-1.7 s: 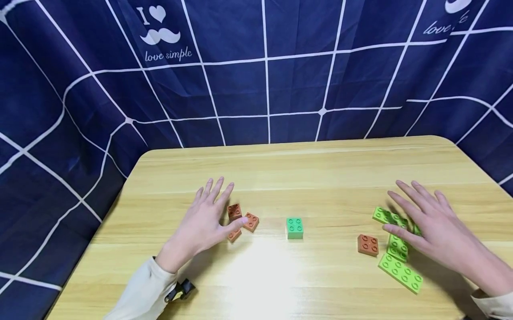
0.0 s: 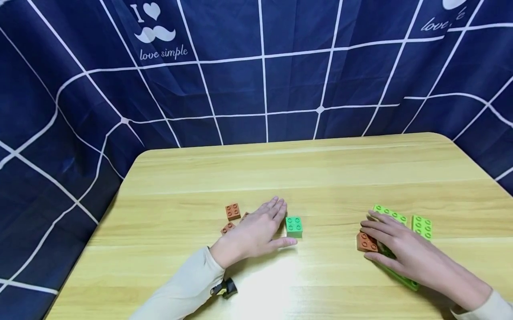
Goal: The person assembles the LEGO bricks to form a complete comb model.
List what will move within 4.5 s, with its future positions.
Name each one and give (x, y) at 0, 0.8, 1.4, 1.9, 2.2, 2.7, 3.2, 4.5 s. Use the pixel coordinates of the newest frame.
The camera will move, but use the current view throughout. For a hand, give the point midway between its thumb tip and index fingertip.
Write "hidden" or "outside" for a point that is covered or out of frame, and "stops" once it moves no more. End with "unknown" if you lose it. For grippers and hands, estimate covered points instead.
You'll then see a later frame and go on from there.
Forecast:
brown 2x2 brick: (367, 242) (349, 234) (318, 218) (303, 220) (301, 223) stops
green 2x2 brick: (294, 227) (296, 226) hidden hidden hidden (298, 235) stops
right hand: (370, 244) (353, 234) (324, 220) (308, 222) stops

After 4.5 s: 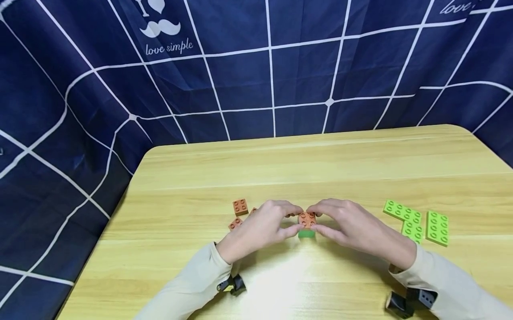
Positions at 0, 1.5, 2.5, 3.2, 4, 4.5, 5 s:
lime green 2x4 plate: (402, 212) (402, 212) (402, 212) (403, 209) (393, 203) (378, 201) (361, 204)
right hand: (316, 222) (316, 221) (377, 205) (409, 211) (398, 204) (382, 202) (364, 202)

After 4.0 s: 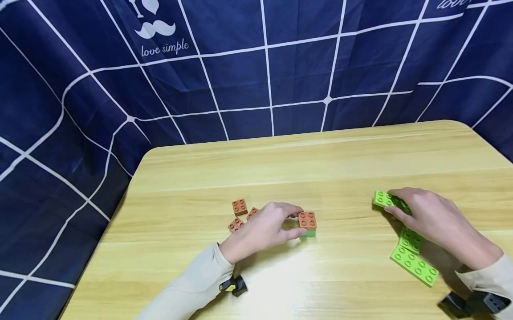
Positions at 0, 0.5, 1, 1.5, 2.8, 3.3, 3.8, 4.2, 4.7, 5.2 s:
lime green 2x4 plate: (390, 201) (375, 200) (358, 203) (342, 211) (316, 218) stops
right hand: (395, 202) (380, 200) (361, 201) (344, 211) (319, 219) (317, 218) (316, 217) (316, 216) stops

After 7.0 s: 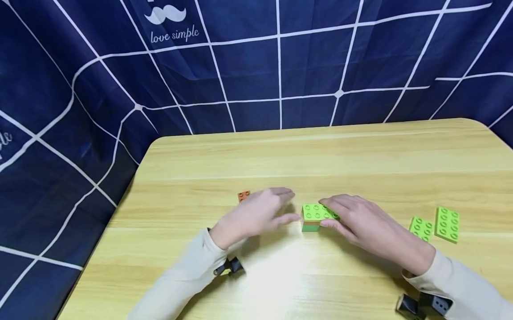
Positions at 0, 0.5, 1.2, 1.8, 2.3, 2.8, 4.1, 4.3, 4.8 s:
brown 2x2 brick: (244, 196) (247, 198) (262, 192) (275, 194) (275, 197) (282, 204) (290, 205) (292, 206) (293, 208)
left hand: (304, 205) (251, 206) (266, 200) (279, 198) (279, 204) (286, 207) (293, 209) (295, 212) (296, 214)

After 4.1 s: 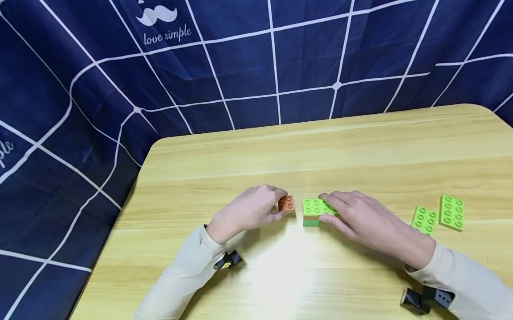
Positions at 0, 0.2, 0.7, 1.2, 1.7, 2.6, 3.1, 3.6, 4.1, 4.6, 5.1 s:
brown 2x2 brick: (286, 204) (288, 206) (289, 208) (288, 202) (302, 202) (310, 209) stops
left hand: (291, 209) (293, 211) (294, 213) (295, 204) (310, 204) (318, 209) stops

